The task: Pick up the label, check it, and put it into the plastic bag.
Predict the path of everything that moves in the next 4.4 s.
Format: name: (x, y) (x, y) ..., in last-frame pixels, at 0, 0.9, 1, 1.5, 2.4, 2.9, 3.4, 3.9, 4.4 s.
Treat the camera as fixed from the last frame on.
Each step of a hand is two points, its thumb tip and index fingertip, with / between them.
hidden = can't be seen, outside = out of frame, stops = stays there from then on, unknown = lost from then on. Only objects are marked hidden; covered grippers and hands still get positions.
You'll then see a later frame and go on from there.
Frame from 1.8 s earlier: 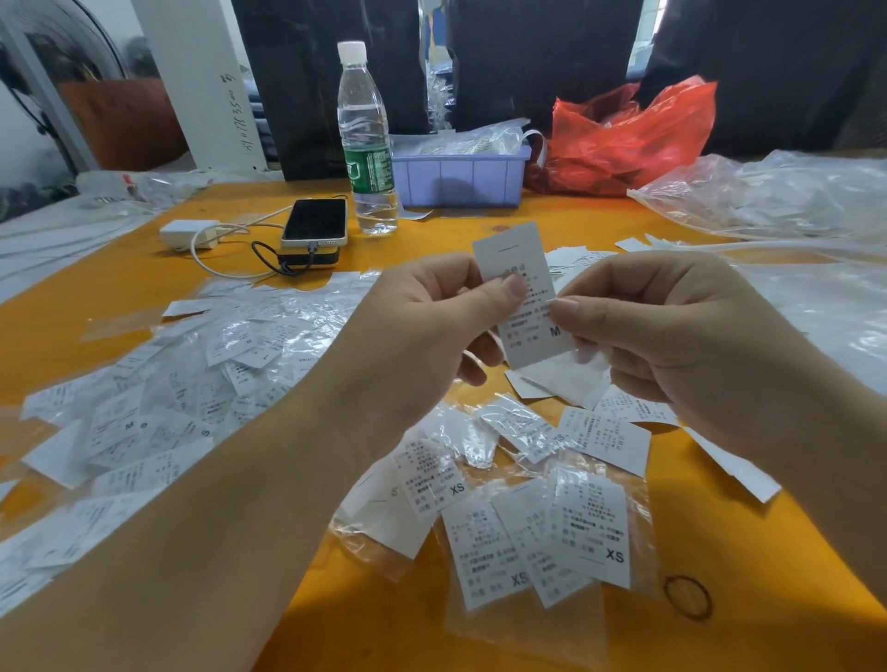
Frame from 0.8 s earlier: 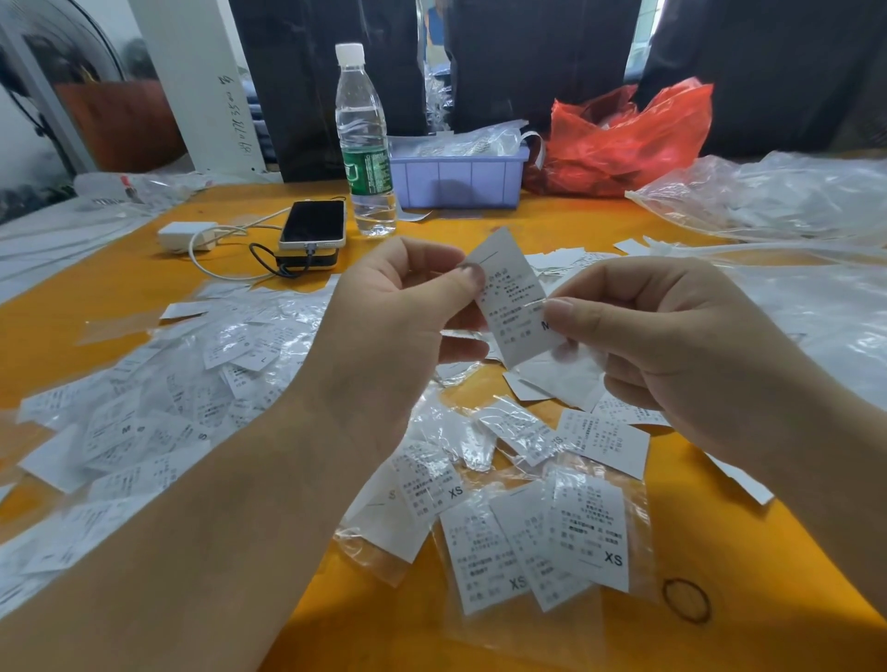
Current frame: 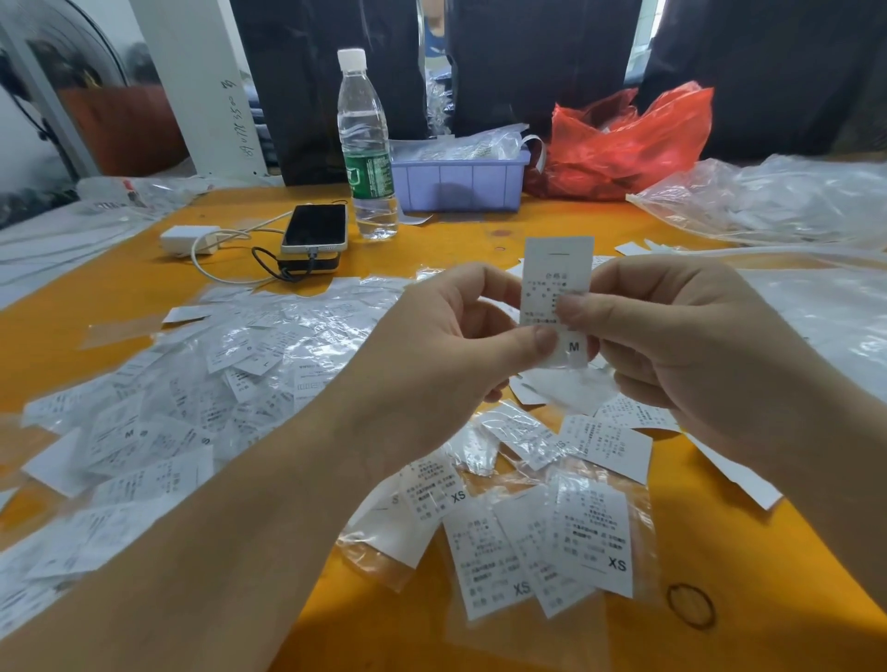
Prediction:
white paper label, size M: (556, 302) (579, 274) (580, 274) (577, 276) (527, 321) (522, 314) (508, 354) (504, 359) hidden
small clear plastic bag: (545, 355) (520, 348) (514, 345) (518, 341) (504, 351) (500, 347) (499, 364) (497, 366) hidden
left hand: (563, 336)/(549, 317) (545, 346)/(538, 328) (541, 345)/(536, 321) (551, 349)/(553, 356) (540, 328)/(543, 346) (528, 329)/(534, 330) (541, 335)/(538, 310) (541, 335)/(537, 305) (423, 332)/(411, 293)
right hand: (571, 307)/(552, 332) (573, 282)/(560, 289) (572, 279)/(561, 289) (573, 307)/(549, 306) (567, 303)/(566, 327) (559, 299)/(560, 321) (540, 327)/(542, 353) (533, 334)/(535, 350) (551, 310)/(553, 347)

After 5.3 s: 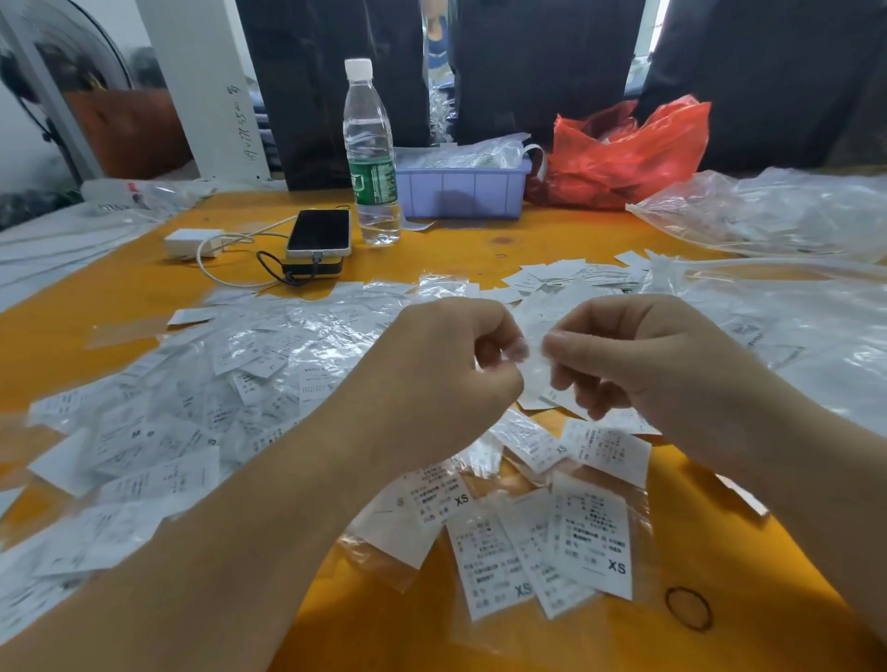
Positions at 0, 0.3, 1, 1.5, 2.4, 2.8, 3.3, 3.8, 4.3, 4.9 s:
white paper label, size S: hidden hidden (572, 368) (567, 328) (583, 325) (601, 305) (597, 309) (586, 326) (574, 350) (569, 352)
small clear plastic bag: (518, 364) (523, 362) (511, 374) (491, 355) (497, 370) (494, 353) (493, 357) (495, 355) stops
left hand: (517, 362)/(532, 363) (537, 364)/(524, 378) (507, 368)/(521, 369) (513, 338)/(505, 340) (546, 357)/(542, 365) (532, 341)/(524, 350) (535, 344)/(521, 352) (543, 351)/(523, 352) (542, 350)/(526, 355) (535, 333)/(528, 347)
right hand: (541, 345)/(546, 367) (547, 311)/(554, 362) (571, 369)/(534, 337) (585, 362)/(543, 278) (558, 343)/(553, 286) (572, 317)/(578, 268) (580, 327)/(574, 274) (571, 348)/(558, 299) (564, 371)/(537, 325) (548, 366)/(539, 324)

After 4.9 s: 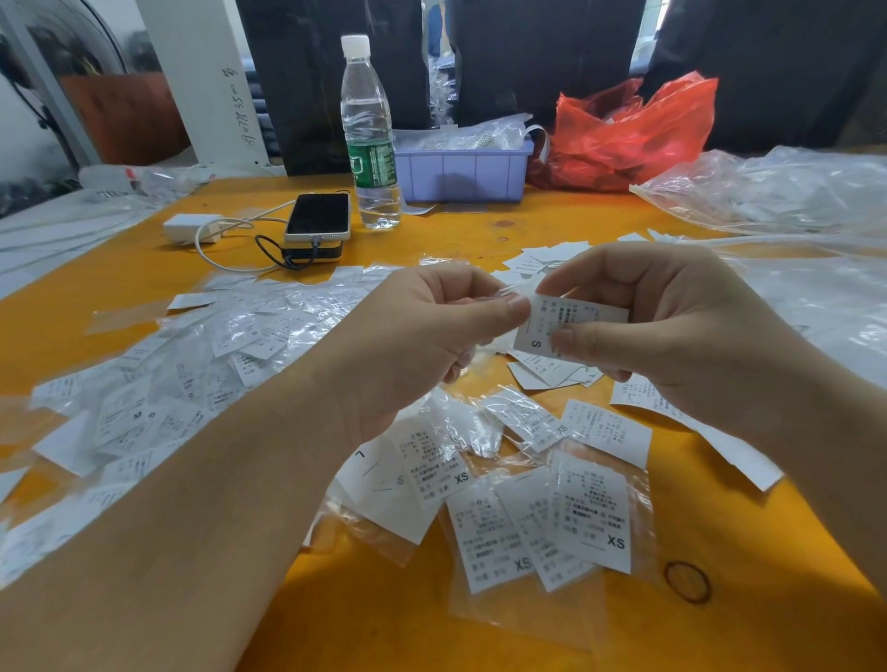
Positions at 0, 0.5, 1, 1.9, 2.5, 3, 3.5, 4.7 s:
white paper label, size S: (570, 330) (571, 339) (566, 359) (564, 323) (569, 311) (555, 328) (525, 303) (480, 342)
small clear plastic bag: (496, 328) (498, 332) (499, 331) (486, 323) (484, 312) (491, 327) (498, 309) (473, 345)
left hand: (535, 310)/(528, 326) (531, 303)/(536, 329) (544, 316)/(539, 320) (532, 314)/(528, 302) (521, 307)/(517, 286) (543, 319)/(528, 301) (524, 299)/(509, 280) (519, 308)/(517, 291)
right hand: (548, 344)/(539, 301) (543, 327)/(533, 333) (543, 324)/(527, 349) (556, 315)/(540, 327) (551, 307)/(545, 314) (550, 323)/(533, 328) (554, 314)/(560, 260) (536, 335)/(520, 335)

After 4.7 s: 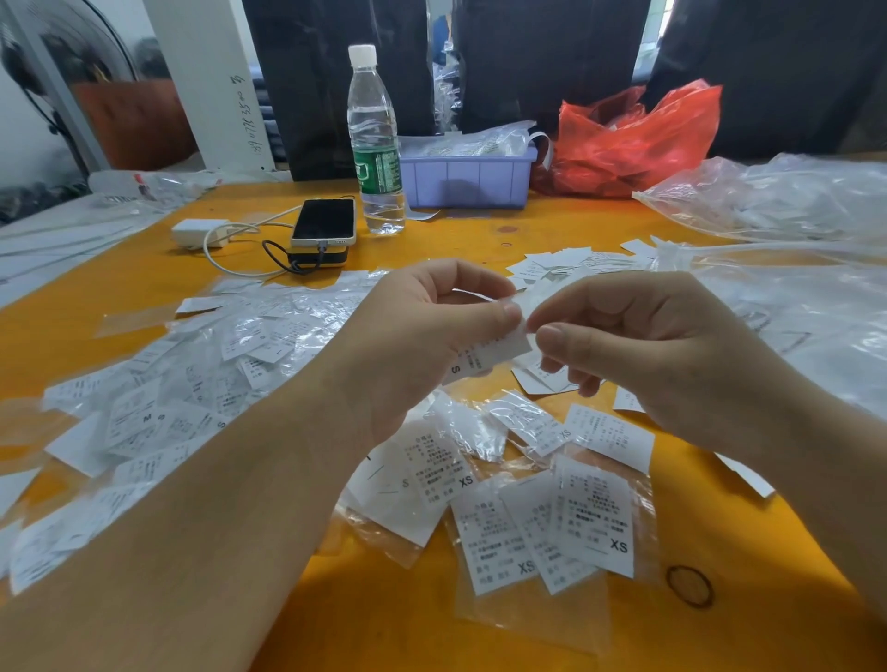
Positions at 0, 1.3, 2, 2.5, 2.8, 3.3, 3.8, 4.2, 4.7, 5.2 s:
white paper label, size S: (485, 348) (496, 426) stops
small clear plastic bag: (478, 351) (496, 428) stops
white printed paper label: hidden hidden hidden (556, 407) (556, 407) (556, 400) (552, 402) (555, 368) (557, 349) (555, 355)
left hand: (523, 314)/(522, 298) (449, 314)/(459, 304) (471, 329)/(484, 332) (490, 329)/(490, 338) (509, 300)/(510, 356) (531, 319)/(537, 354) (533, 350)/(540, 354) (531, 353)/(540, 351) (549, 341)/(536, 363) (553, 353)/(544, 369)
right hand: (540, 341)/(524, 341) (522, 404)/(524, 333) (576, 325)/(552, 313) (534, 376)/(536, 346) (536, 351)/(539, 322) (541, 364)/(535, 345) (544, 410)/(526, 329) (541, 372)/(520, 305) (542, 350)/(535, 276) (553, 335)/(549, 264)

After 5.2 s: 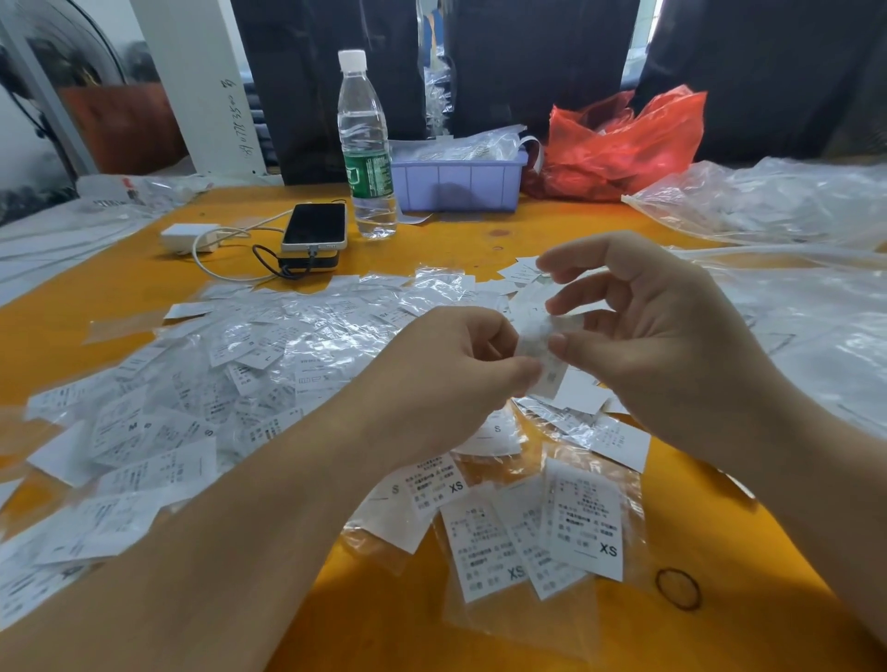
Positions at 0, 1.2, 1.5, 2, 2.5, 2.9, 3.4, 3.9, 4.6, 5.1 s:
white printed paper label: (543, 359) (542, 356) (648, 363) (677, 385) (660, 379) (569, 312) (481, 317) (487, 336) (470, 331) (460, 321)
small clear plastic bag: hidden hidden hidden hidden hidden (682, 287) (508, 286) (527, 297) (509, 318) (509, 299)
left hand: (542, 357)/(533, 373) (550, 338)/(552, 347) (662, 334)/(657, 346) (687, 357)/(688, 378) (668, 351)/(675, 369) (569, 288)/(578, 257) (485, 253)/(519, 304) (508, 319)/(526, 318) (511, 306)/(518, 310) (493, 294)/(499, 306)
right hand: (542, 338)/(537, 268) (590, 341)/(558, 303) (733, 332)/(683, 339) (804, 406)/(786, 381) (796, 365)/(755, 339) (704, 277)/(726, 218) (525, 255)/(514, 208) (558, 274)/(543, 229) (529, 312)/(506, 300) (533, 293)/(519, 290)

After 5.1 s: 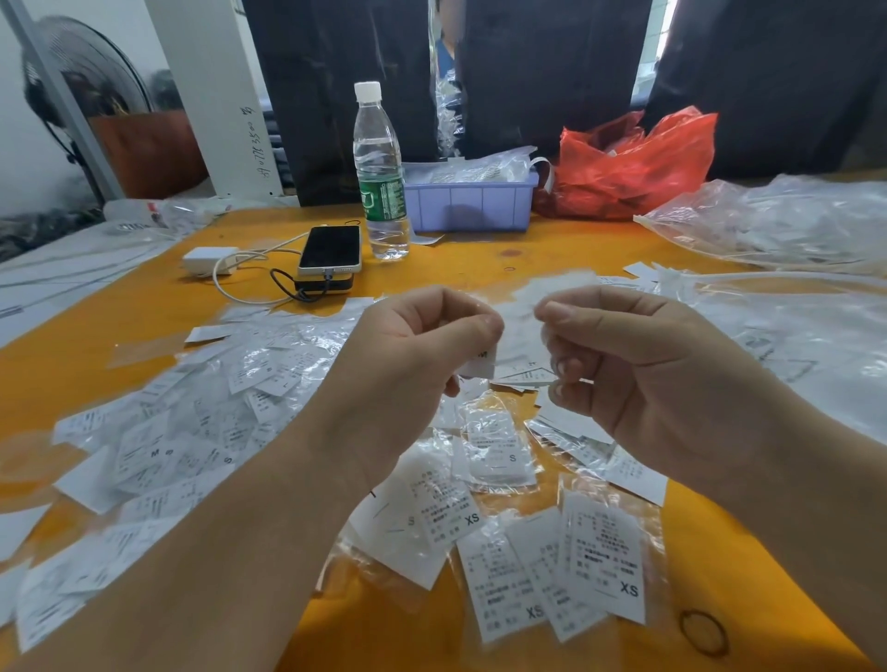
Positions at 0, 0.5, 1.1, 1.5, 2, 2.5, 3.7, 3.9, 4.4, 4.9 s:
white printed paper label: (475, 355) (460, 351) (478, 365) (453, 326) (468, 315) (471, 315) (467, 301) (465, 298) (469, 299) (476, 310)
small clear plastic bag: (524, 333) (515, 334) (524, 354) (546, 344) (513, 377) (505, 388) (503, 374) stops
left hand: (508, 327)/(514, 339) (534, 328)/(505, 343) (520, 326)/(520, 349) (473, 323)/(482, 291) (495, 314)/(459, 255) (498, 316)/(477, 267) (497, 311)/(496, 298) (497, 308)/(493, 294) (502, 308)/(498, 294) (504, 322)/(508, 309)
right hand: (548, 328)/(534, 324) (545, 335)/(530, 337) (531, 360)/(535, 371) (543, 345)/(551, 341) (504, 399)/(492, 342) (493, 406)/(486, 337) (493, 394)/(498, 341) (493, 400)/(495, 341) (491, 404)/(493, 342) (494, 396)/(493, 331)

